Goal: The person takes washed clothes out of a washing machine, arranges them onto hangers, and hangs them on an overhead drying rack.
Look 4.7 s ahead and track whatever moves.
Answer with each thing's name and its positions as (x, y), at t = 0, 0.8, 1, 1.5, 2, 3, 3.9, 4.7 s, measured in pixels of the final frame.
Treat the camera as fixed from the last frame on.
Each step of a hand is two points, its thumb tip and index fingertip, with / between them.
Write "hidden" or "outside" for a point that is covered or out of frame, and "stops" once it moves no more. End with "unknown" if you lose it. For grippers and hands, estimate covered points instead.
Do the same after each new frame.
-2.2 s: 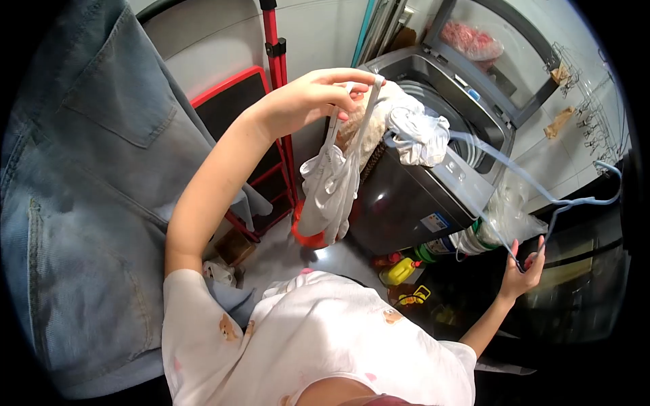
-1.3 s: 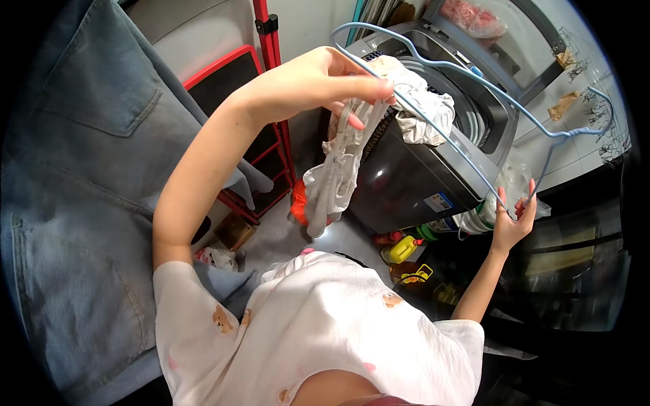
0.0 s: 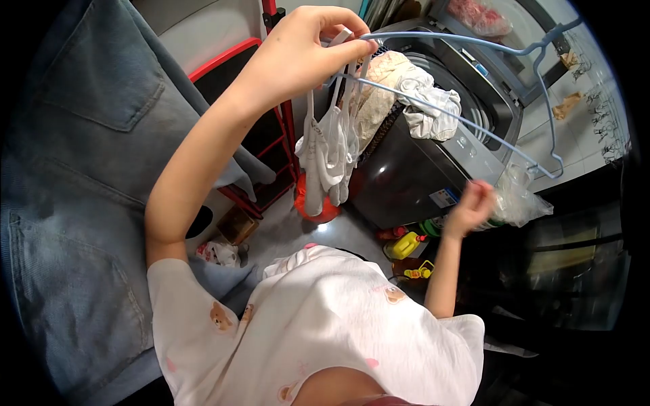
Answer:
white camisole: (327, 157) (327, 176) (361, 169) (387, 185) (331, 209) outside (248, 73) (248, 73)
blue hanger: (477, 86) (408, 45) (410, 83) (432, 73) (409, 18) hidden hidden hidden
white patterned shorts: (431, 107) (431, 107) (431, 107) (431, 107) (431, 107) (431, 107) (431, 107) (443, 97)
left hand: (376, 49)/(366, 47) (283, 40)/(286, 40) (282, 55)/(286, 55) (278, 56)/(286, 55) (254, 5)/(245, 10) outside (344, 36)/(342, 4) (439, 116)/(437, 111)
right hand: (476, 185)/(487, 185) (459, 156)/(465, 132) (491, 153)/(514, 132) (543, 187)/(552, 132) (540, 130)/(531, 143) unknown

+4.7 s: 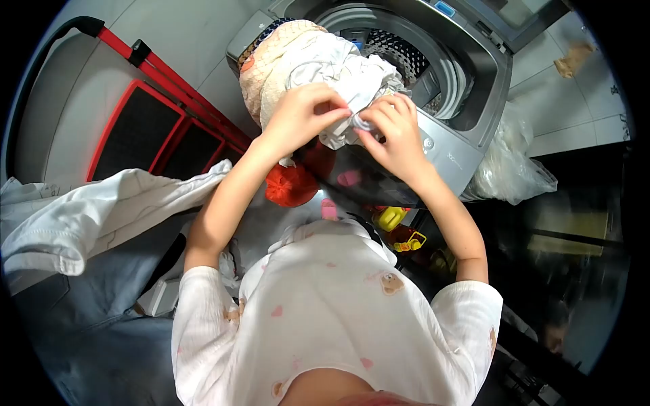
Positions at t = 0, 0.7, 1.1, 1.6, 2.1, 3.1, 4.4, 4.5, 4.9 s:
white patterned shorts: (345, 86) (343, 121) (327, 132) (330, 111) (313, 115) (230, 312) (234, 287) (235, 297) (269, 370)
left hand: (344, 119)/(343, 111) (296, 166)/(299, 156) (251, 194)/(250, 182) (355, 151)/(356, 137) (244, 177)/(256, 158) (163, 312)/(140, 285) (190, 342)/(179, 330) (176, 347)/(171, 336) (202, 370)/(197, 365)
right hand: (363, 136)/(363, 121) (398, 120)/(386, 94) (385, 84)/(400, 79) (405, 111)/(404, 94) (396, 51)/(390, 33) (392, 193)/(365, 189) (296, 232)/(298, 227) (308, 219)/(309, 216) (402, 291)/(389, 291)

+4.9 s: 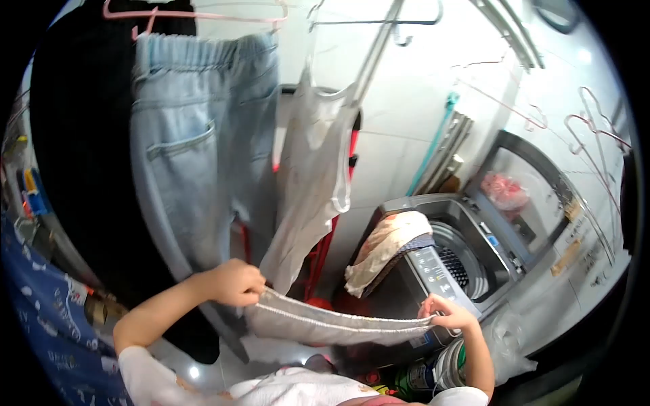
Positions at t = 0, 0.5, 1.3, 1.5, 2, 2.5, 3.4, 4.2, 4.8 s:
white patterned shorts: (335, 325) (358, 338) (348, 290) (339, 273) (365, 288) (359, 262) (342, 291) (318, 302) (344, 304)
pink hanger: (500, 86) (500, 86) (500, 86) (498, 86) (513, 107) (474, 296) (448, 256) (365, 258) (355, 282)
left hand: (256, 300)/(251, 296) (241, 258)/(242, 265) (359, 258)/(343, 260) (350, 248)/(333, 249) (368, 257)/(351, 253) (387, 253)/(382, 248) (395, 222)/(423, 220) (290, 236)/(318, 232) (281, 252)/(300, 255)
right hand: (431, 323)/(427, 315) (487, 342)/(471, 340) (546, 140)/(560, 132) (536, 106)/(531, 112) (548, 141)/(542, 148) (525, 337)/(514, 345) (362, 323)/(365, 306) (376, 325)/(377, 320) (420, 319)/(420, 313)

